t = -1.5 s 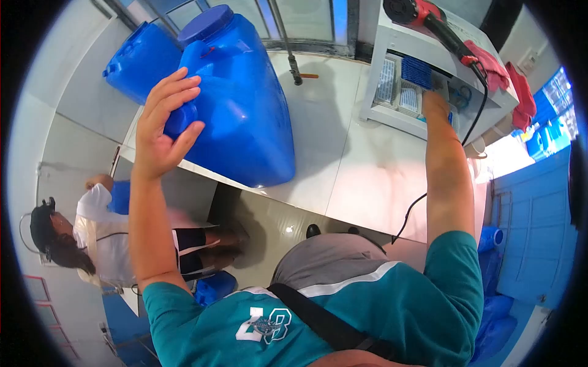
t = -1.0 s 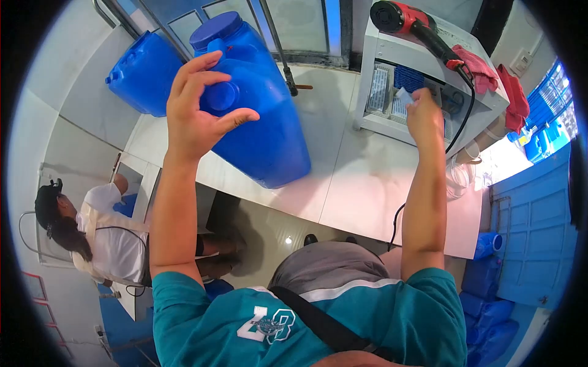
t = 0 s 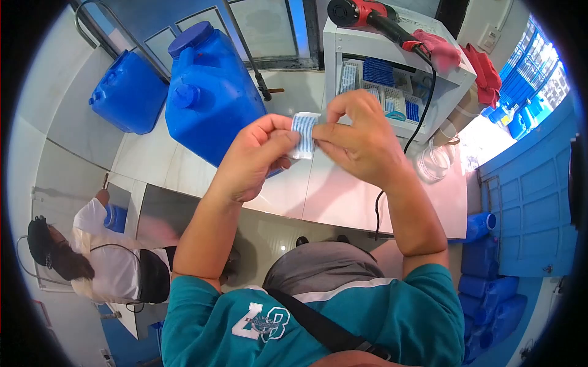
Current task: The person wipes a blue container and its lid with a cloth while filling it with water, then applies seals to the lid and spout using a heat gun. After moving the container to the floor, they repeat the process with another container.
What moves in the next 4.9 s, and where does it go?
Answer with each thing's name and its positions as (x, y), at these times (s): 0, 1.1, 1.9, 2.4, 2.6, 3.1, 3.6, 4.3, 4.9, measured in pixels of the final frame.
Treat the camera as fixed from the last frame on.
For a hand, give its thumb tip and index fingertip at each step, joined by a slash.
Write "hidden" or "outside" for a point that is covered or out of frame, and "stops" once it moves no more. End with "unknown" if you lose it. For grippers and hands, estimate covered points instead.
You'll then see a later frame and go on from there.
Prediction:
red and black heat gun: (365, 14) (365, 14) outside (421, 48) (413, 66) (361, 105) (334, 93) (403, 29) (358, 14)
printed shrink seal sleeve: (304, 135) (290, 121) (189, 95) (185, 97) (188, 96) (186, 94) (183, 91) (187, 93) (183, 95)
left hand: (289, 123)/(298, 126) (279, 123)/(275, 117) (189, 95)/(175, 88) (191, 109)/(184, 78) (189, 108)/(187, 80) (170, 106)/(193, 67) (184, 122)/(177, 63) (190, 100)/(184, 79) (194, 57)/(186, 67)
right hand: (323, 132)/(319, 123) (298, 121)/(297, 123) (367, 13)/(380, 11) (420, 82)/(403, 55) (422, 112)/(403, 76) (379, 153)/(351, 117) (345, 134)/(321, 105) (402, 41)/(378, 34) (370, 24)/(378, 12)

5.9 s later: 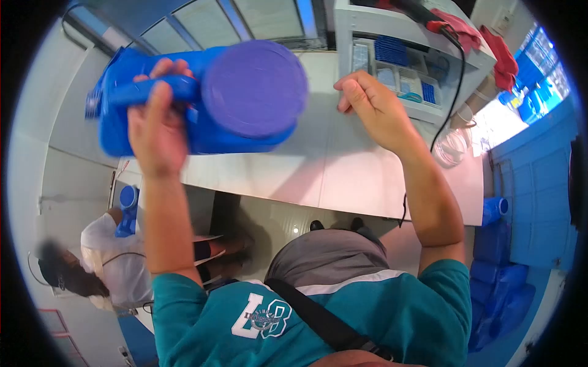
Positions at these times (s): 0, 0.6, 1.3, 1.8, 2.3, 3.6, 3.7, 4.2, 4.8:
large blue water container: (188, 106) (269, 130) (177, 81) (210, 112) (213, 101) (221, 92) stops
round purple-blue lid: (254, 88) (371, 122) (381, 141) (312, 117) (299, 75) (343, 155) stops
printed shrink seal sleeve: (94, 104) (331, 203) (240, 93) (162, 32) (166, 31) hidden hidden hidden hidden
printed shrink seal sleeve: hidden hidden hidden hidden hidden hidden (385, 70) (350, 123) (346, 133)
left hand: (162, 86)/(156, 70) (379, 159)/(387, 148) (270, 111)/(271, 102) (168, 35)/(178, 48) (225, 149)/(193, 130) (297, 134)/(309, 139) (305, 124)/(315, 128) (344, 127)/(341, 118) (327, 130)/(323, 128)
right hand: (344, 86)/(340, 88) (377, 125)/(369, 103) (371, 149)/(397, 114) (318, 104)/(315, 101) (295, 73)/(304, 68) (390, 75)/(395, 69) (383, 73)/(388, 64) (355, 121)/(357, 122) (348, 128)/(348, 132)

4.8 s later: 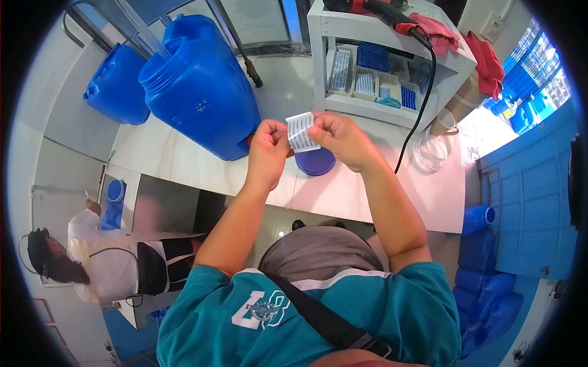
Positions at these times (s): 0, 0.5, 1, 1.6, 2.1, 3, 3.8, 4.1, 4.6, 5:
red and black heat gun: (366, 6) (366, 6) (399, 18) (442, 37) (321, 126) (317, 131) (409, 12) outside outside (367, 2)
printed shrink seal sleeve: (302, 132) (258, 144) (251, 142) stops
left hand: (291, 130)/(287, 128) (251, 147)/(252, 146) (249, 144)/(244, 149) (262, 142)/(238, 144) (261, 142)/(245, 140) (261, 151)/(246, 147) (145, 132)/(144, 125) (135, 63)/(157, 51) (146, 90)/(150, 77) (143, 96)/(155, 86)
right hand: (309, 128)/(311, 132) (303, 66)/(329, 38) (361, 5)/(368, 7) (427, 93)/(396, 44) (336, 156)/(335, 149) (328, 156)/(325, 151) (404, 34)/(391, 34) outside (287, 67)/(286, 49) (378, 269)/(379, 270)

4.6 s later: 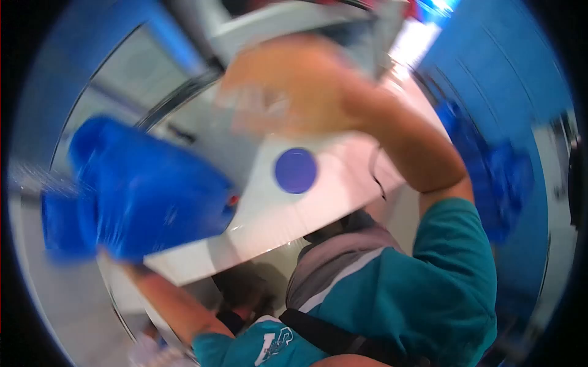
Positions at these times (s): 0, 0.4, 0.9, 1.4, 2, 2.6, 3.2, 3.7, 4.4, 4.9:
pink cloth: outside outside outside outside outside outside outside outside (535, 84) (488, 198)
left hand: (99, 233)/(92, 215) (103, 246)/(104, 222) (372, 203)/(368, 210) (423, 215)/(417, 220) (221, 206)/(244, 197) (225, 197)/(237, 193) (246, 194)/(257, 193) (320, 185)/(282, 166) unknown
right hand: (250, 120)/(233, 96) (409, 222)/(409, 222) (456, 246)/(456, 250) (459, 227)/(459, 230) (427, 207)/(426, 207) (370, 215)/(362, 207) (329, 132)/(311, 118) outside unknown

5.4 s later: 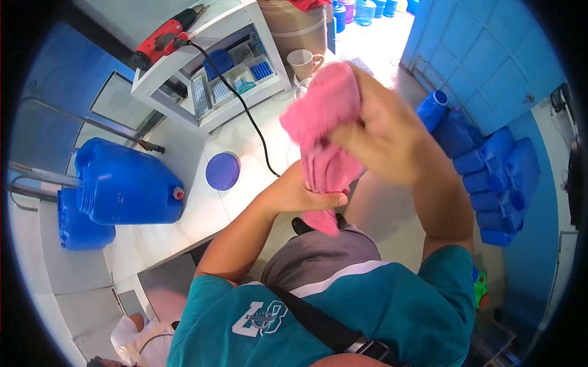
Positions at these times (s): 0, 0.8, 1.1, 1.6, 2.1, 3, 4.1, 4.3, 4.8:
pink cloth: (323, 138) (296, 188) (273, 219) (200, 141) (239, 95) (218, 174) (216, 207) (219, 208) (222, 210)
bunch of clear plastic rings: (302, 89) (302, 89) (302, 89) (302, 89) (302, 89) (302, 89) (345, 61) (343, 54) (339, 48)
left hand: (343, 208)/(345, 167) (281, 176)/(307, 160) (248, 237)/(285, 213) (219, 151)/(216, 148) (229, 102)/(223, 93) (221, 187)/(211, 177) (226, 213)/(215, 206) (228, 217)/(217, 211) (232, 217)/(219, 212)
right hand: (329, 121)/(313, 91) (329, 179)/(330, 148) (238, 202)/(275, 168) (209, 125)/(199, 122) (248, 90)/(246, 88) (307, 131)/(301, 127) (332, 85)/(331, 72) (344, 75)/(344, 64) (333, 64)/(339, 54)

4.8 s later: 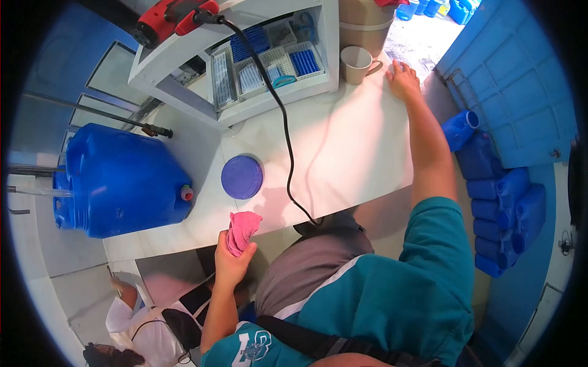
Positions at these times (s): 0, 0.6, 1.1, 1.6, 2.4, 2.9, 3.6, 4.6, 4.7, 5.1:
round purple-blue lid: (242, 177) (242, 177) (242, 177) (242, 177) (242, 177) (242, 178) (154, 195) (132, 208) (136, 194) hidden
pink cloth: (242, 231) (225, 198) (195, 187) (181, 221) (234, 248) (257, 207) (183, 234) (169, 209) (159, 238) (150, 214)
left hand: (254, 244)/(238, 234) (240, 213)/(228, 197) (181, 209)/(165, 182) (162, 240)/(147, 217) (159, 161)/(179, 153) (256, 186)/(221, 153) (132, 225)/(166, 188) (106, 242)/(123, 185) (110, 240)/(136, 184) (132, 283)/(153, 185)
right hand: (388, 72)/(395, 60) (333, 133)/(335, 125) (221, 164)/(218, 143) (220, 223)/(225, 199) (216, 237)/(197, 213) (285, 207)/(257, 152) (208, 253)/(178, 227) (175, 234)/(153, 198) (177, 268)/(151, 239) (154, 208)/(130, 195)

